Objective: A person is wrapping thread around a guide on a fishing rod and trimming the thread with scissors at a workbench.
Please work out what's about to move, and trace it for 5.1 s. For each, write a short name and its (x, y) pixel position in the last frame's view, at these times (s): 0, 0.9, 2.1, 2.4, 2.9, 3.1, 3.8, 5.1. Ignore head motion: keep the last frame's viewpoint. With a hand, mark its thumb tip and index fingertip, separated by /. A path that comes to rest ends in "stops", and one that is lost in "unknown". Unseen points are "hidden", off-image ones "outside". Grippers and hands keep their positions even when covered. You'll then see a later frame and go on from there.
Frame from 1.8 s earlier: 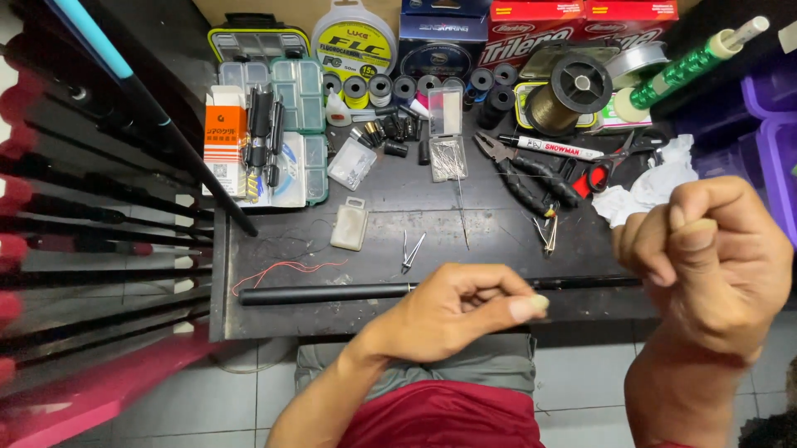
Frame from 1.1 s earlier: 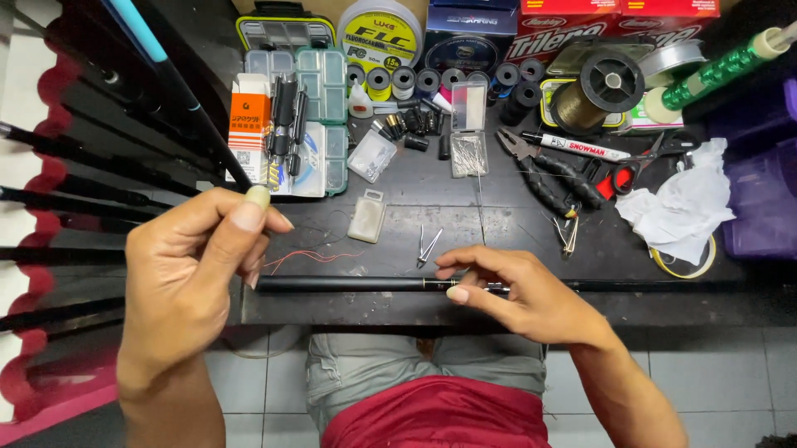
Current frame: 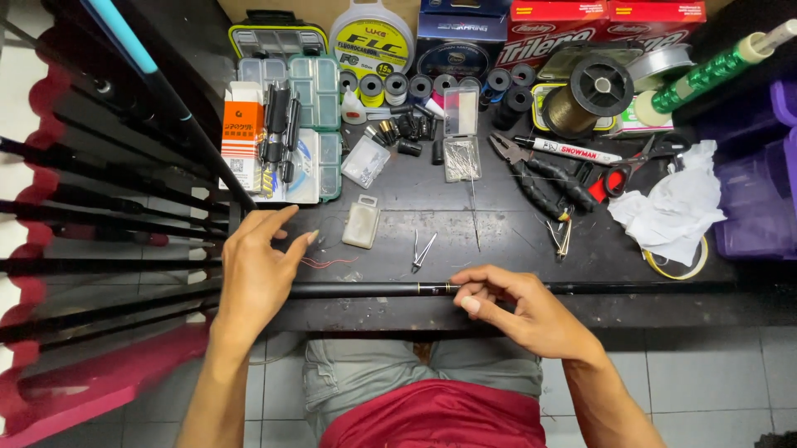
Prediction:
left hand: (304, 237)/(294, 209) (332, 283)/(324, 269) (353, 247)/(310, 227) (350, 247)/(310, 226) (349, 246)/(309, 225) (348, 242)/(308, 224) (349, 243)/(313, 225) (415, 283)/(389, 237)
right hand: (466, 302)/(451, 282) (613, 294)/(576, 294) (629, 286)/(614, 285) (631, 284)/(616, 284) (626, 280)/(614, 279) (623, 275)/(610, 279) (622, 273)/(610, 277) (592, 257)/(588, 271)

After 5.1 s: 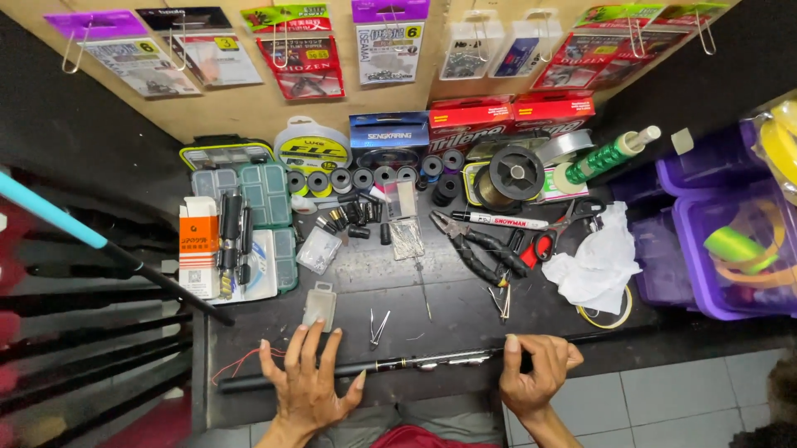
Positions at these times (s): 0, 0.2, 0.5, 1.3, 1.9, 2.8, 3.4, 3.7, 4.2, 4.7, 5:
black thread spool: (446, 190) (446, 190) (446, 190) (539, 275) (466, 399) (338, 359) (312, 349) (320, 343) (270, 328) (250, 324) (304, 326)
left hand: (364, 375)/(338, 333) (361, 377)/(337, 333) (351, 387)/(327, 343) (391, 384)/(372, 352) (483, 438)/(482, 372) (348, 365)/(339, 342) (316, 358)/(316, 336) (321, 354)/(324, 331) (267, 335)/(271, 312) (249, 334)/(252, 305) (324, 344)/(316, 316)
right hand: (515, 338)/(514, 349) (514, 338)/(515, 332) (451, 234)/(457, 210) (538, 278)/(541, 246) (541, 434)/(467, 339) (489, 421)/(485, 431) (563, 437)/(555, 445) (593, 435)/(584, 439) outside outside (589, 443)/outside

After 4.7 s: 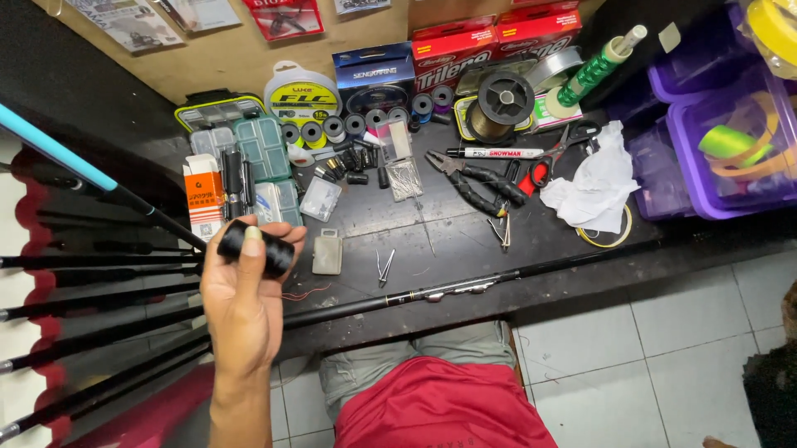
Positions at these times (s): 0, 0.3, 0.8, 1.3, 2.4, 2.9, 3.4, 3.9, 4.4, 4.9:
black thread spool: (257, 250) (307, 250) (345, 268) (309, 249) (325, 290) (288, 274) (308, 267) (377, 278) (369, 295) (375, 321)
left hand: (252, 240)/(253, 221) (322, 247)/(313, 227) (365, 271)/(357, 245) (303, 240)/(309, 226) (356, 300)/(347, 267) (311, 274)/(310, 251) (336, 265)/(326, 242) (403, 278)/(401, 256) (397, 297)/(378, 273) (397, 330)/(416, 313)
right hand: (649, 391)/(662, 410) (596, 359)/(609, 371) (405, 298)/(376, 282) (483, 348)/(486, 372) (636, 382)/(636, 380) (659, 401)/(659, 398) (605, 380)/(626, 380) (443, 300)/(437, 281) (428, 282)/(425, 298) (449, 275)/(455, 293)

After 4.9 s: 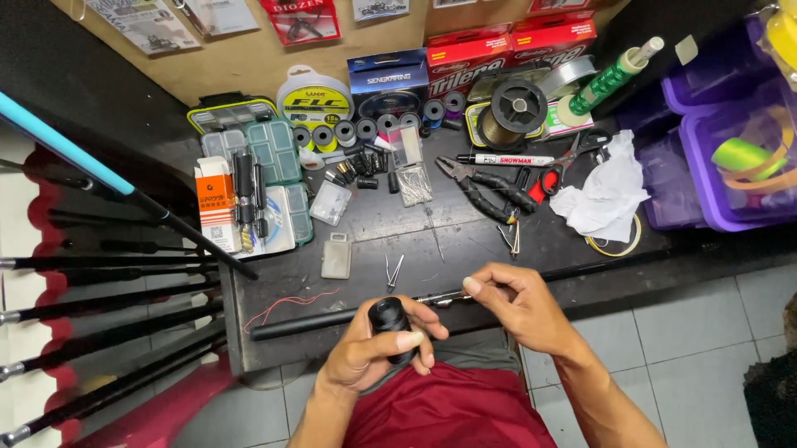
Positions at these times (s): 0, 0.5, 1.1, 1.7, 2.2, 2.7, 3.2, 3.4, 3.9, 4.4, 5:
black thread spool: (394, 330) (377, 323) (370, 320) (369, 312) (379, 286) (380, 289) (374, 288) (363, 298) (370, 310) (416, 284) (460, 143)
black-handled scissors: (568, 159) (568, 163) (577, 164) (593, 188) (472, 330) (444, 323) (474, 327) (537, 257) (580, 170) stops
left hand: (416, 339)/(434, 322) (400, 322)/(422, 291) (392, 317)/(415, 287) (387, 308)/(414, 276) (387, 267)/(432, 243) (388, 271)/(436, 246) (382, 270)/(429, 245) (372, 283)/(418, 255) (395, 298)/(427, 273) (450, 279)/(467, 260) (480, 150)/(453, 132)
right hand: (466, 284)/(471, 302) (557, 180)/(578, 129) (562, 186)/(593, 121) (567, 213)/(627, 118) (489, 377)/(448, 322) (458, 357)/(424, 326) (483, 377)/(445, 327) (513, 280)/(514, 223) (581, 187)/(603, 155) (488, 274)/(463, 274) (539, 288)/(529, 298)

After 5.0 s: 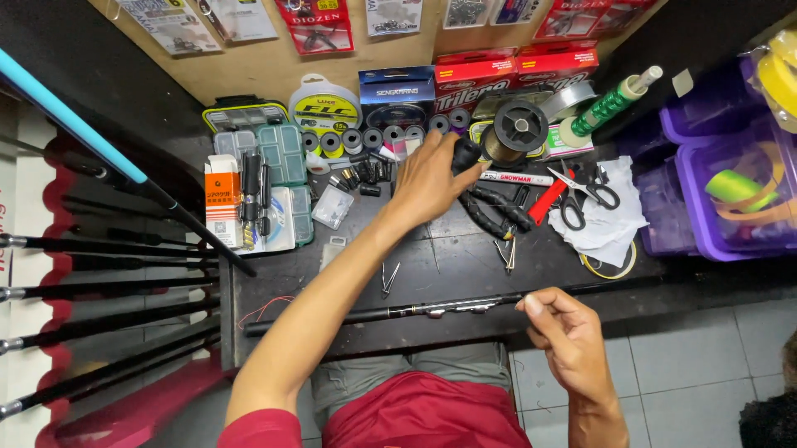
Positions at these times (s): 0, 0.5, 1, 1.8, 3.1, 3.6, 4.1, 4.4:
black thread spool: (463, 157) hidden hidden (443, 148) stops
length of black thread: hidden hidden hidden (443, 280) (550, 402) hidden hidden hidden
left hand: (483, 165)/(458, 146) (442, 161)/(463, 135) (443, 166)/(467, 127) (438, 279)/(447, 273) unknown
right hand: (532, 303)/(521, 312) (527, 306)/(515, 317) (520, 303)/(509, 314) (438, 290)/(435, 293) (587, 384)/(577, 384) outside outside (326, 404)/(316, 382)

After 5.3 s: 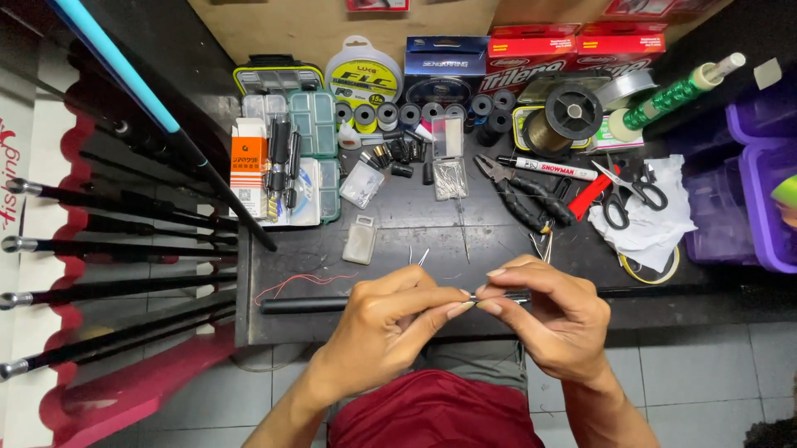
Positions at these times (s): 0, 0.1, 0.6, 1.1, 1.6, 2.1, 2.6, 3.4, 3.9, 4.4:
length of black thread: (474, 299) (477, 297) (488, 274) (480, 278) (475, 283) (478, 283) (489, 273) hidden hidden hidden
left hand: (457, 309)/(467, 301) (460, 305)/(468, 299) (463, 289)/(468, 289) (463, 293)/(466, 293) (463, 295)/(468, 293) (467, 294)/(472, 294) (461, 291)/(465, 292) (414, 325)/(417, 330) (358, 332)/(362, 333) (345, 308)/(349, 311)
right hand: (484, 303)/(495, 279) (486, 300)/(500, 277) (508, 278)/(508, 265) (502, 289)/(492, 270) (491, 288)/(485, 283) (490, 289)/(487, 286) (522, 276)/(515, 273) (497, 351)/(503, 352) (578, 382)/(596, 410) (613, 372)/(650, 397)

